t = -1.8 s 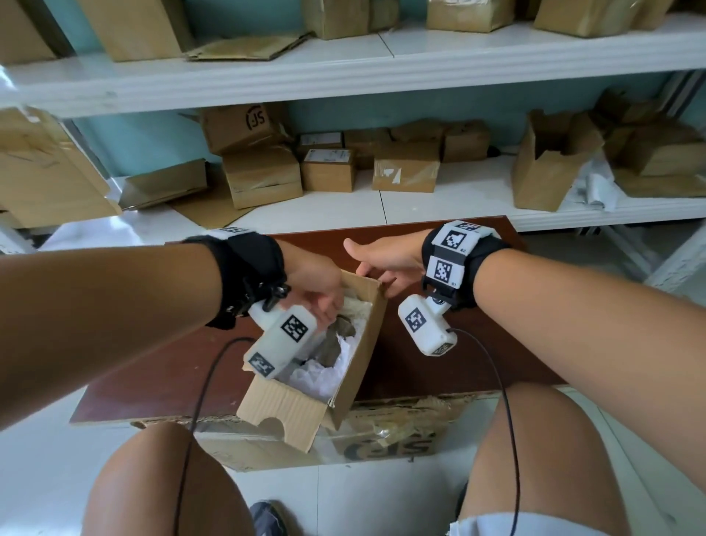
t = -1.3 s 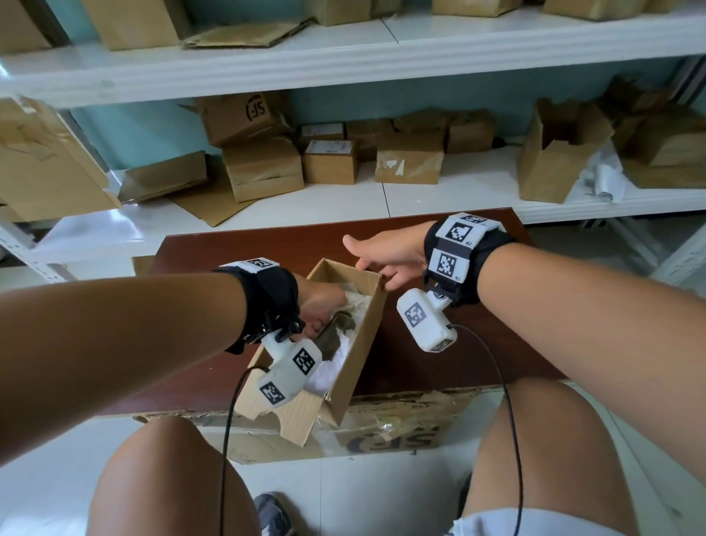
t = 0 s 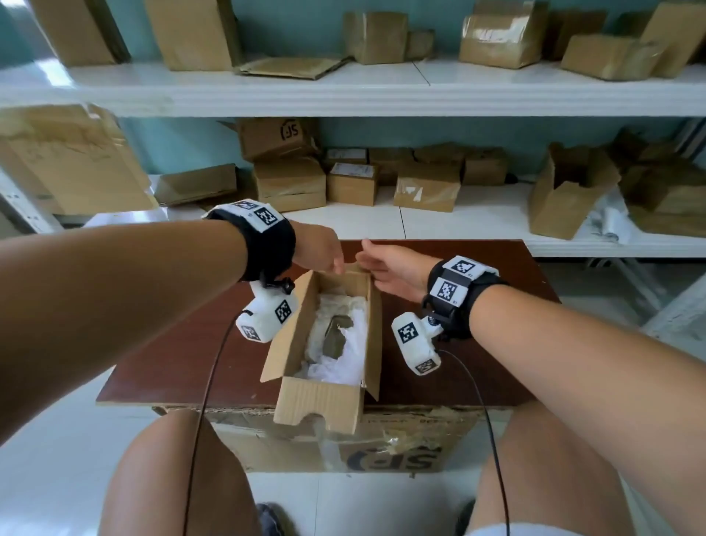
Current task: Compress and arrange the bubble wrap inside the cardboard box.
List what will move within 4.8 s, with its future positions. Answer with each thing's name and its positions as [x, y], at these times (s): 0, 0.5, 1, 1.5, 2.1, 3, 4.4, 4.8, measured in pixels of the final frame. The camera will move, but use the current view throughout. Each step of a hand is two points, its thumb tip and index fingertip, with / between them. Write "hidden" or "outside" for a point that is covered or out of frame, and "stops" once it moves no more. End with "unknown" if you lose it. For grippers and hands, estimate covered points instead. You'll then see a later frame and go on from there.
small cardboard box: [329, 345] [358, 326] [358, 323] [362, 319] [357, 321] [356, 324] [344, 332] [352, 351]
white bubble wrap: [340, 345] [340, 345] [365, 320] [386, 299] [378, 303] [385, 303] [354, 308] [359, 319]
left hand: [330, 267]/[342, 279] [305, 295]/[296, 294] unknown
right hand: [359, 242]/[356, 261] [388, 247]/[388, 261] [400, 277]/[403, 277] [410, 279]/[396, 270] [407, 290]/[395, 267] [399, 268]/[394, 270] [389, 245]/[385, 242] [356, 280]/[370, 291]

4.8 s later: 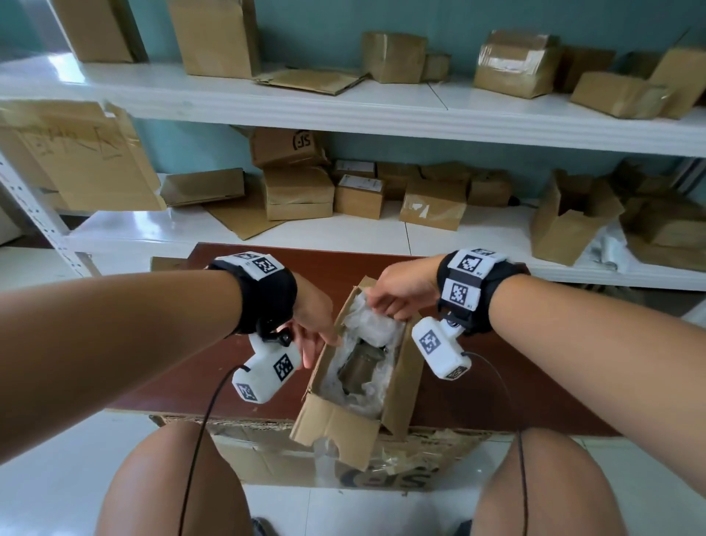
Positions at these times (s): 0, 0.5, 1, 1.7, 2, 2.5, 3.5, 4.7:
white bubble wrap: [368, 337] [354, 358] [362, 339] [359, 356] [369, 363] [368, 375] stops
left hand: [343, 340]/[314, 360] [339, 349]/[317, 355] [341, 346]/[313, 350] [338, 347]/[310, 349] [324, 287]/[339, 291] [399, 229]/[377, 278] [393, 239]/[359, 290] [379, 242]/[363, 288]
right hand: [368, 297]/[382, 310] [356, 327]/[359, 337] [358, 295]/[365, 308] [343, 311]/[366, 343] [357, 321]/[371, 334] [363, 329]/[380, 340] [359, 328]/[373, 338] [367, 326]/[381, 337]

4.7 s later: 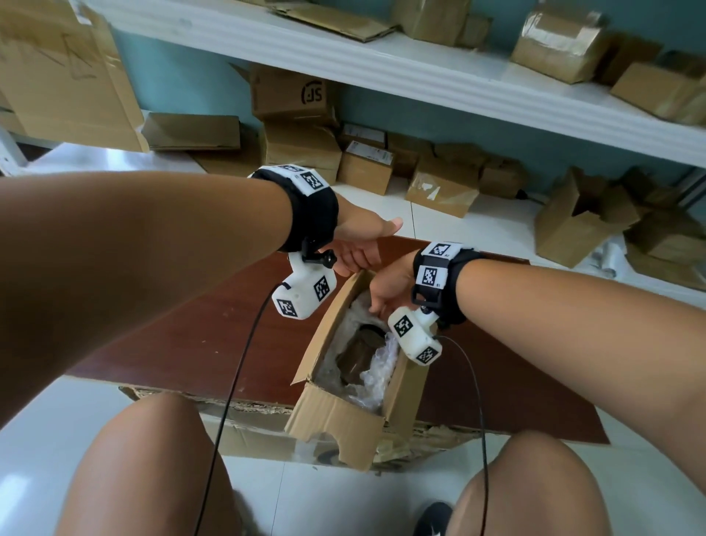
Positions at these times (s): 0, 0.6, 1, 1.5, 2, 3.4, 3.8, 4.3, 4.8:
white bubble wrap: [372, 362] [367, 366] [368, 360] [373, 354] [370, 368] [361, 336] [358, 329] stops
left hand: [400, 222]/[373, 270] [400, 223]/[369, 271] [399, 225]/[370, 271] [400, 230]/[374, 272] [397, 228]/[373, 274] [380, 266]/[353, 270] [382, 267]/[359, 275] [374, 275]/[349, 277] [377, 271]/[355, 271]
right hand: [373, 312]/[386, 325] [366, 308]/[374, 312] [364, 306]/[368, 314] [370, 306]/[382, 310] [369, 319]/[375, 331] [370, 296]/[372, 325] [369, 293]/[374, 320] [374, 305]/[373, 325] [371, 316]/[370, 333]

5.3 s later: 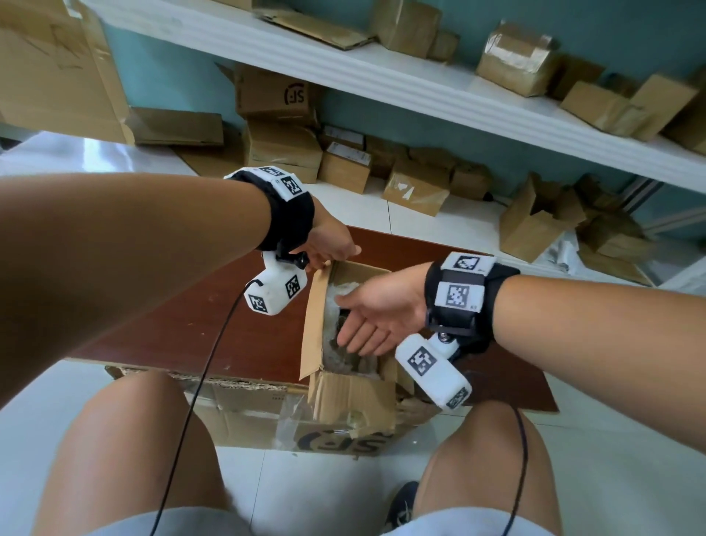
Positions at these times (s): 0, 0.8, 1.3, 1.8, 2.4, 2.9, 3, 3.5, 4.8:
small cardboard box: [353, 345] [352, 348] [346, 347] [332, 352] [344, 350] [341, 352] [340, 352] [343, 351] [339, 323]
white bubble wrap: [340, 320] [345, 339] [348, 350] [342, 349] [403, 328] [431, 344] [424, 339] [435, 322] [435, 322]
left hand: [357, 255]/[337, 257] [351, 256]/[341, 268] [354, 247]/[339, 263] [357, 251]/[335, 265] [381, 231]/[356, 264] [375, 271]/[369, 297] [369, 279]/[368, 300] [371, 293]/[356, 304] [328, 270]/[338, 282]
right hand: [340, 299]/[349, 343] [310, 261]/[334, 320] [305, 269]/[317, 341] [293, 255]/[307, 327] [369, 269]/[363, 298] [369, 252]/[359, 287] [369, 255]/[357, 287] [391, 228]/[382, 257] [408, 319]/[408, 318]

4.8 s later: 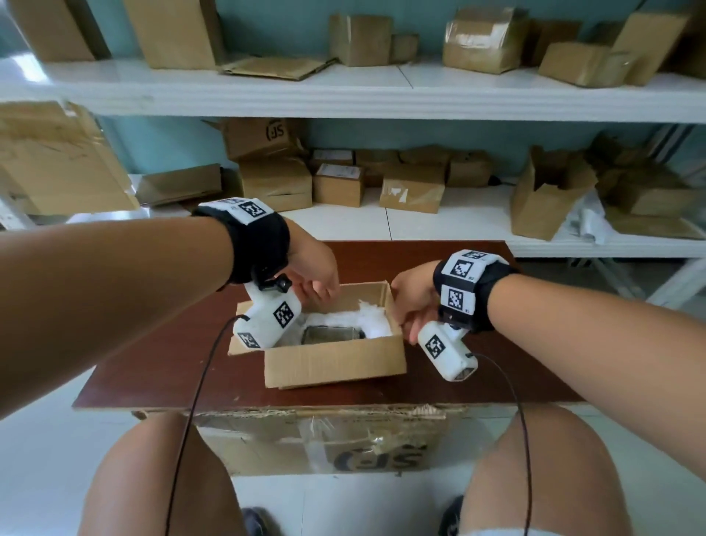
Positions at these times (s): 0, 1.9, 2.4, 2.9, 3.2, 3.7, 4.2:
white bubble wrap: [351, 323] [354, 321] [352, 323] [351, 324] [346, 325] [336, 325] [336, 325]
left hand: [309, 290]/[326, 299] [332, 308]/[328, 314] unknown
right hand: [400, 324]/[403, 324] [385, 295]/[378, 291] [388, 297]/[379, 295] [387, 297]/[379, 293] [387, 299]/[380, 293] [386, 296]/[382, 290] [401, 269]/[413, 273]

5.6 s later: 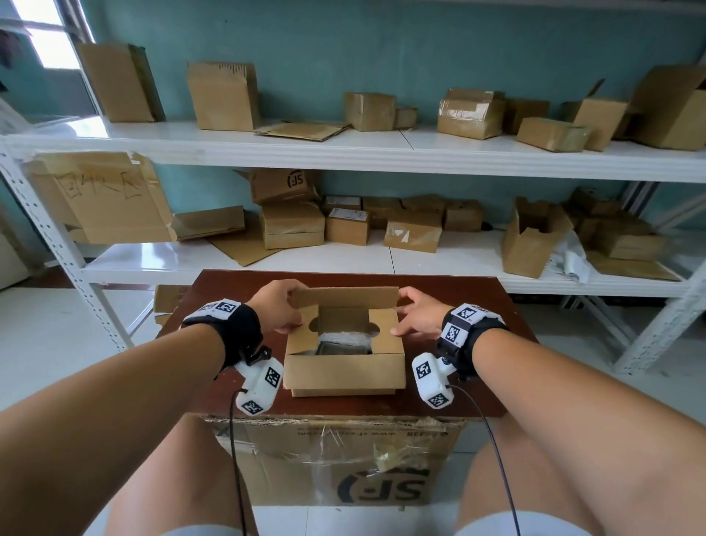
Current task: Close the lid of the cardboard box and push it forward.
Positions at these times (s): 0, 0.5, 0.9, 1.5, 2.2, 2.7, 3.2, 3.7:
small cardboard box: [344, 343] [346, 355] [350, 356] [347, 355] [351, 331] [351, 288] [355, 266] [353, 266]
left hand: [300, 320]/[312, 293] [304, 327]/[319, 314] [321, 414]/[340, 334] [316, 322]/[334, 310] [339, 350]/[350, 295] [338, 304]/[352, 259] [338, 277]/[350, 236] [340, 277]/[351, 236]
right hand: [394, 334]/[389, 304] [393, 335]/[384, 317] [393, 332]/[384, 326] [375, 331]/[389, 331] [363, 347]/[362, 295] [365, 302]/[362, 258] [365, 277]/[363, 238] [365, 278]/[363, 238]

